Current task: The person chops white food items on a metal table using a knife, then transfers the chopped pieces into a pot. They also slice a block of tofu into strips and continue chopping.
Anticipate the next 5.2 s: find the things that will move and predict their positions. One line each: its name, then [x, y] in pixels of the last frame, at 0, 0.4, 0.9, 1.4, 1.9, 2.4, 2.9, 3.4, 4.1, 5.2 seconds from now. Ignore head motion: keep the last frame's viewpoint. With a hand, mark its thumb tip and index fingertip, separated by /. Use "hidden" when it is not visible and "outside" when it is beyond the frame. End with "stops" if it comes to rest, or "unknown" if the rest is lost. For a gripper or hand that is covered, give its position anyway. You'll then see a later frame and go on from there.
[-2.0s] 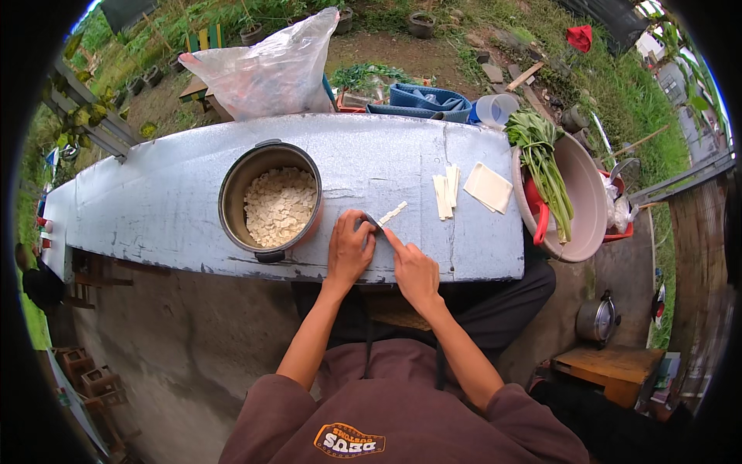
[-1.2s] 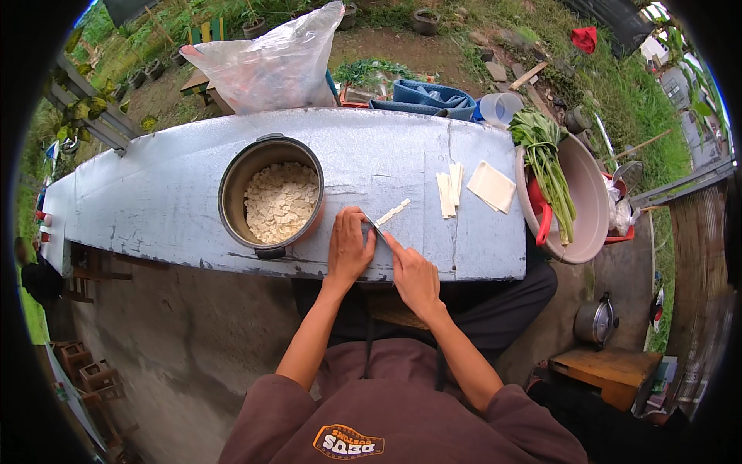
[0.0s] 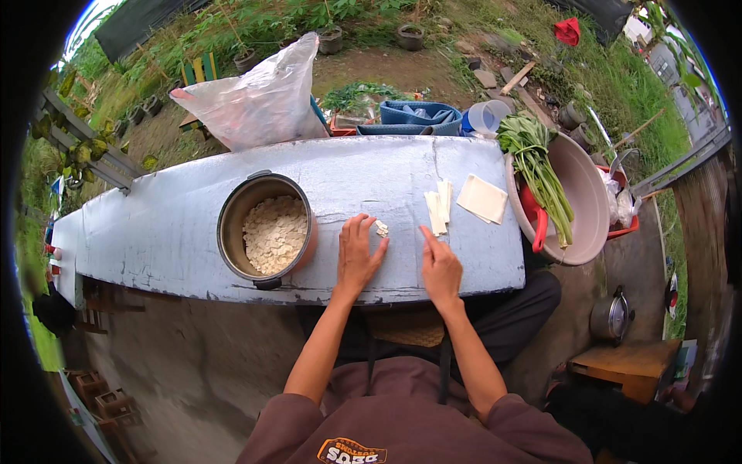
small kitchen knife: [422, 230] [457, 217] [453, 218] [456, 216] [455, 217] [456, 216] [444, 218] [418, 248] [408, 245] [396, 247]
white tofu strip: [431, 212] [431, 212] [431, 212] [431, 212] [431, 212] [432, 214] [412, 230] [396, 242] stops
left hand: [383, 238]/[374, 218] [394, 213]/[390, 191] [366, 240]/[364, 229] [382, 241]/[381, 238] [416, 202]/[419, 189] [418, 203]/[420, 196] [392, 235]/[384, 238] [391, 250]/[398, 240] [386, 253]/[398, 242] [378, 260]/[388, 248]
right hand: [425, 246]/[422, 227] [459, 237]/[462, 219] [455, 236]/[460, 220] [459, 234]/[463, 220] [457, 235]/[463, 220] [458, 234]/[463, 220] [450, 236]/[453, 222] [424, 264]/[418, 244] [420, 273]/[410, 246] [413, 274]/[400, 249]

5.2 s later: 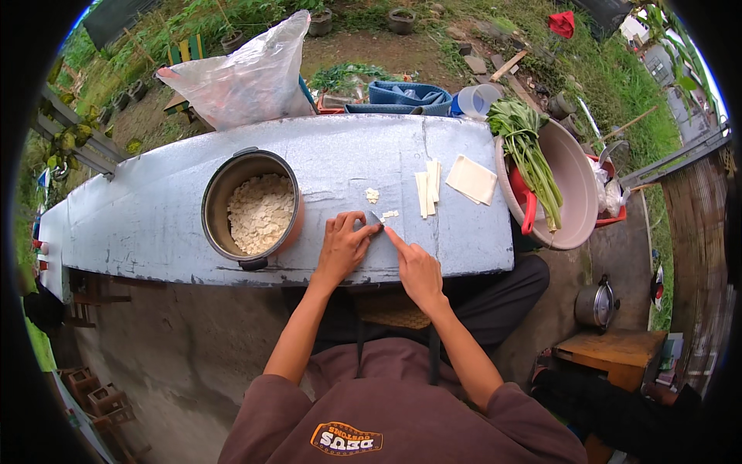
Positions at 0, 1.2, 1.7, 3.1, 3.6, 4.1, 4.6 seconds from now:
small kitchen knife: [384, 226] [371, 229] [368, 234] [400, 221] [447, 201] stops
white tofu strip: [381, 219] [378, 221] [381, 220] [374, 213] [372, 207] [370, 200] [368, 193]
left hand: [365, 239]/[376, 228] [360, 246]/[365, 236] [360, 246]/[359, 239] [381, 226]/[367, 205] [388, 194]/[380, 183] [393, 183]/[392, 174] [416, 188]/[415, 181]
right hand: [401, 254]/[388, 229] [389, 254]/[375, 230] [386, 259]/[372, 234] [404, 238]/[399, 216] [450, 217]/[454, 204] stops

